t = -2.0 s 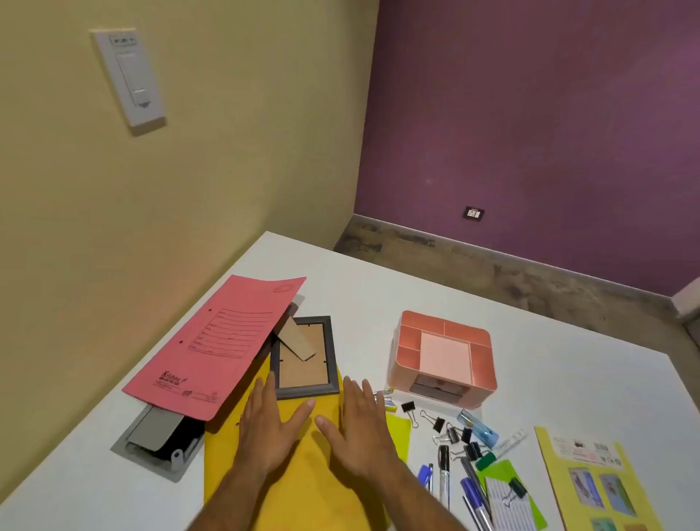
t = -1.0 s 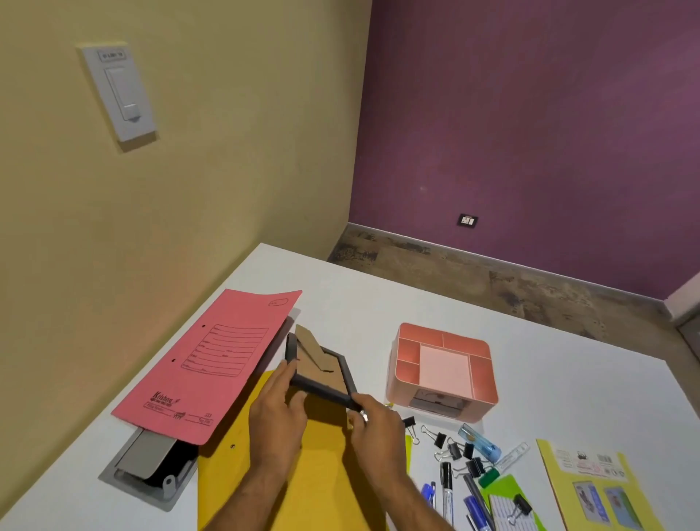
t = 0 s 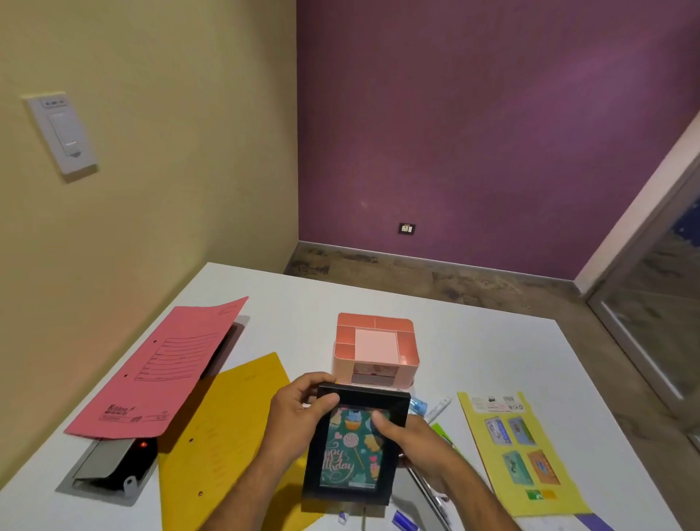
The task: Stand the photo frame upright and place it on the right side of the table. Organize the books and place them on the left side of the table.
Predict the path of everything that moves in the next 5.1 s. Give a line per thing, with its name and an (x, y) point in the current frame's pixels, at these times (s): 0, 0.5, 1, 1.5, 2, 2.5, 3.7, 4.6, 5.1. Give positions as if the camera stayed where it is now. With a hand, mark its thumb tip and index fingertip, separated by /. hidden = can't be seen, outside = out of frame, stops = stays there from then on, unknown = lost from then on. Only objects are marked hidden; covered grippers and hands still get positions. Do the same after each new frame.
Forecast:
black photo frame: (355, 446) (361, 441) (406, 444) (564, 414) (584, 351) (565, 322) stops
yellow notebook: (516, 452) (516, 452) (516, 452) (516, 452) (516, 452) (516, 452) (516, 452) (527, 453) (545, 424)
left hand: (332, 397)/(333, 385) (326, 380)/(325, 372) (378, 377)/(379, 370) (490, 414)/(484, 398) (532, 442)/(518, 410) (521, 444)/(513, 415) (530, 441)/(517, 411) (513, 436)/(471, 422) (477, 384)/(501, 414)
right hand: (369, 414)/(367, 421) (377, 437)/(372, 432) (420, 459)/(413, 443) (570, 444)/(570, 421) (584, 376)/(590, 360) (566, 342)/(573, 330) (576, 375)/(595, 362) (548, 458)/(558, 451) (582, 464)/(573, 443)

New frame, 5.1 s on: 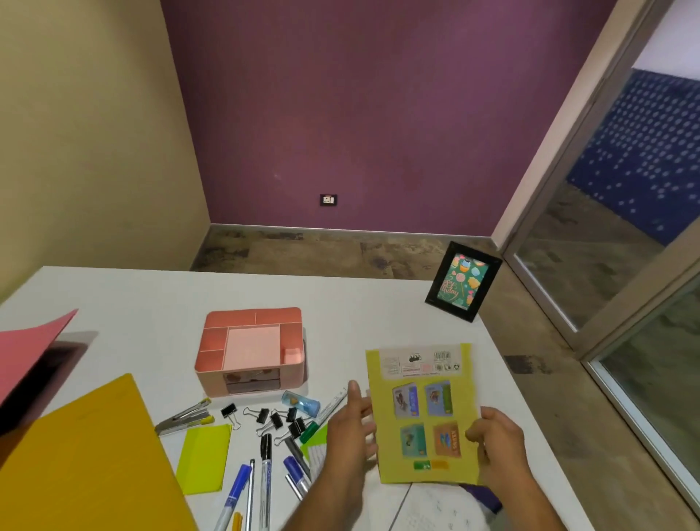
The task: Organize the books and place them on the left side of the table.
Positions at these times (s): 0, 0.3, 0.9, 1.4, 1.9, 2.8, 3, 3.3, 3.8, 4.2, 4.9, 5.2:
yellow notebook: (424, 414) (412, 419) (387, 439) (370, 443) (371, 437) (383, 385) (350, 382) (329, 357) (279, 365) (196, 407) hidden hidden
grey notebook with motorbike cover: outside outside outside outside outside (382, 492) (371, 476) (345, 469) (205, 461) (92, 500) (100, 477) (85, 341)
left hand: (352, 381)/(382, 408) (370, 422)/(366, 428) (335, 476)/(343, 448) (320, 475)/(327, 450) (323, 465)/(329, 442) (371, 488)/(367, 420) (337, 482)/(336, 417) (306, 481)/(288, 410) (170, 467)/(157, 434) (70, 513)/(52, 479) (60, 530)/(54, 489) (54, 392)/(49, 360)
right hand: (469, 442)/(462, 420) (461, 431)/(460, 430) outside/(482, 517) outside (567, 468)/(556, 481) (374, 394)/(390, 383) (381, 417)/(399, 401) (373, 444)/(394, 419) (240, 464)/(253, 428) (149, 497)/(176, 448) (170, 505)/(183, 466) (154, 400)/(160, 376)

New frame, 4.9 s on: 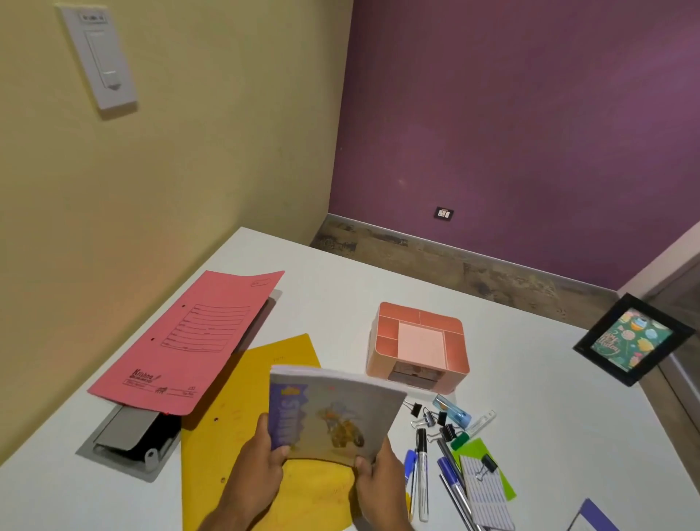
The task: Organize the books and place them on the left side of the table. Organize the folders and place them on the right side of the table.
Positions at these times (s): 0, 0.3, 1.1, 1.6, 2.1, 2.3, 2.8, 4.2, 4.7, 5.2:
grey notebook with motorbike cover: (330, 417) (341, 308) (332, 279) (331, 287) (324, 284) stops
pink folder: (190, 337) (190, 337) (190, 337) (190, 337) (190, 337) (190, 337) (180, 336) (367, 354) (384, 387) (387, 390)
yellow folder: (257, 432) (257, 432) (257, 432) (257, 432) (257, 432) (257, 432) (257, 432) (257, 432) (259, 419) (271, 410)
left hand: (286, 447)/(282, 412) (296, 337)/(294, 311) (303, 284)/(303, 283) (307, 302)/(295, 286) (318, 308)/(314, 276) (292, 311)/(291, 270) (230, 328)/(233, 319) (251, 394)/(215, 374) (244, 444)/(177, 393) (242, 394)/(235, 386)
right hand: (360, 460)/(367, 431) (358, 367)/(364, 349) (347, 308)/(350, 304) (343, 320)/(355, 311) (321, 300)/(344, 276) (311, 310)/(338, 282) (266, 350)/(283, 338) (399, 408)/(399, 375) (412, 453)/(419, 419) (418, 461)/(424, 430)

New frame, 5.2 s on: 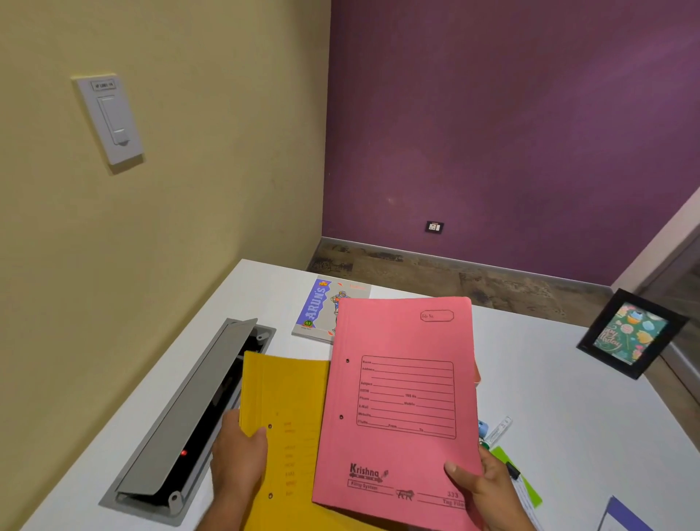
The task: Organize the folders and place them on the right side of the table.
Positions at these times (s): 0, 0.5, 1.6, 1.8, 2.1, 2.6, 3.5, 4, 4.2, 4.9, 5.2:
pink folder: (404, 406) (353, 394) (310, 418) (312, 422) (310, 420) (433, 354) (553, 366) (535, 360) stops
yellow folder: (293, 438) (253, 400) (311, 344) (313, 350) (308, 348) (436, 236) (475, 347) (465, 345) (467, 347) (474, 344) (476, 351)
left hand: (262, 425)/(255, 418) (272, 352)/(269, 353) (247, 409)/(236, 373) (254, 431)/(238, 390) (251, 481)/(240, 451) (369, 412)/(361, 382) (532, 371)/(511, 358) (511, 365)/(489, 355) (510, 369)/(490, 360) (518, 370)/(487, 361) (546, 379)/(515, 360)
right hand: (443, 474)/(445, 442) (392, 460)/(395, 429) (361, 460)/(369, 433) (362, 472)/(365, 446) (366, 488)/(358, 471) (491, 437)/(498, 416) (615, 416)/(612, 400) (589, 401)/(585, 386) (587, 402)/(586, 389) (591, 397)/(609, 396) (610, 407)/(631, 403)

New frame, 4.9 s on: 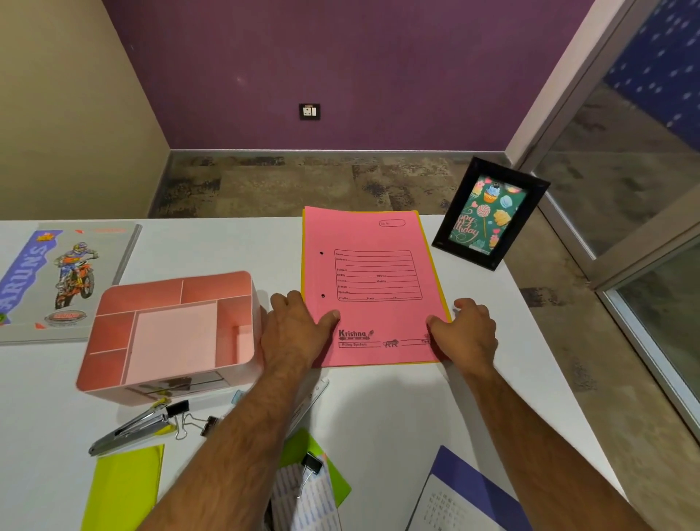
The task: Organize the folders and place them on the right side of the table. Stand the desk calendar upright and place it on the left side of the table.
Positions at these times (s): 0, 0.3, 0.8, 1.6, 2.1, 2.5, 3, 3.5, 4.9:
spiral desk calendar: (459, 498) (459, 498) (459, 498) outside outside outside outside outside outside
left hand: (336, 309)/(301, 303) (358, 322)/(324, 300) (418, 455)/(387, 416) outside outside outside outside outside outside
right hand: (432, 317)/(455, 307) (445, 331)/(473, 317) (516, 449)/(538, 443) outside outside outside outside outside outside

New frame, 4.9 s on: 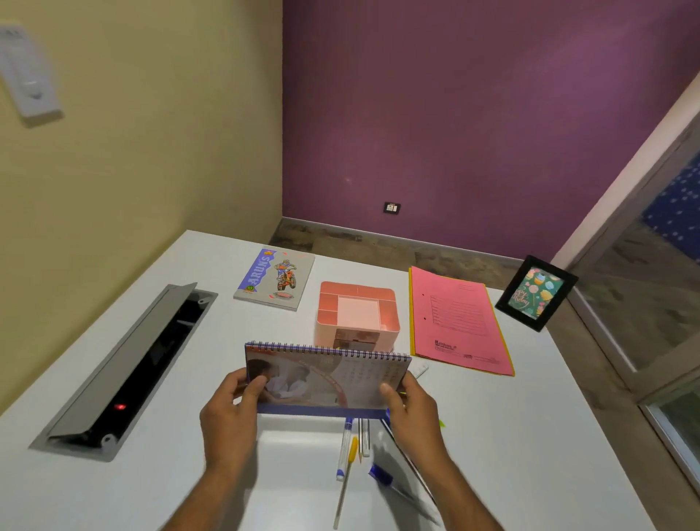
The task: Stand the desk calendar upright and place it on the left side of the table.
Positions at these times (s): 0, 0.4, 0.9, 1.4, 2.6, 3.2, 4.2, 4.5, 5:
spiral desk calendar: (325, 380) (279, 407) (272, 421) (273, 426) (247, 363) (199, 232) (197, 237) (196, 236) (194, 230)
left hand: (257, 377)/(256, 371) (210, 411)/(210, 406) (206, 437)/(200, 428) (221, 450)/(208, 447) (192, 381)/(190, 373) (160, 244)/(149, 238) (171, 253)/(161, 254) (170, 255)/(160, 256) (168, 237)/(146, 236)
right hand: (385, 383)/(382, 366) (340, 404)/(337, 390) (328, 419)/(338, 410) (327, 437)/(332, 422) (306, 377)/(304, 365) (253, 246)/(250, 237) (242, 246)/(239, 236) (242, 247)/(240, 236) (249, 225)/(262, 216)

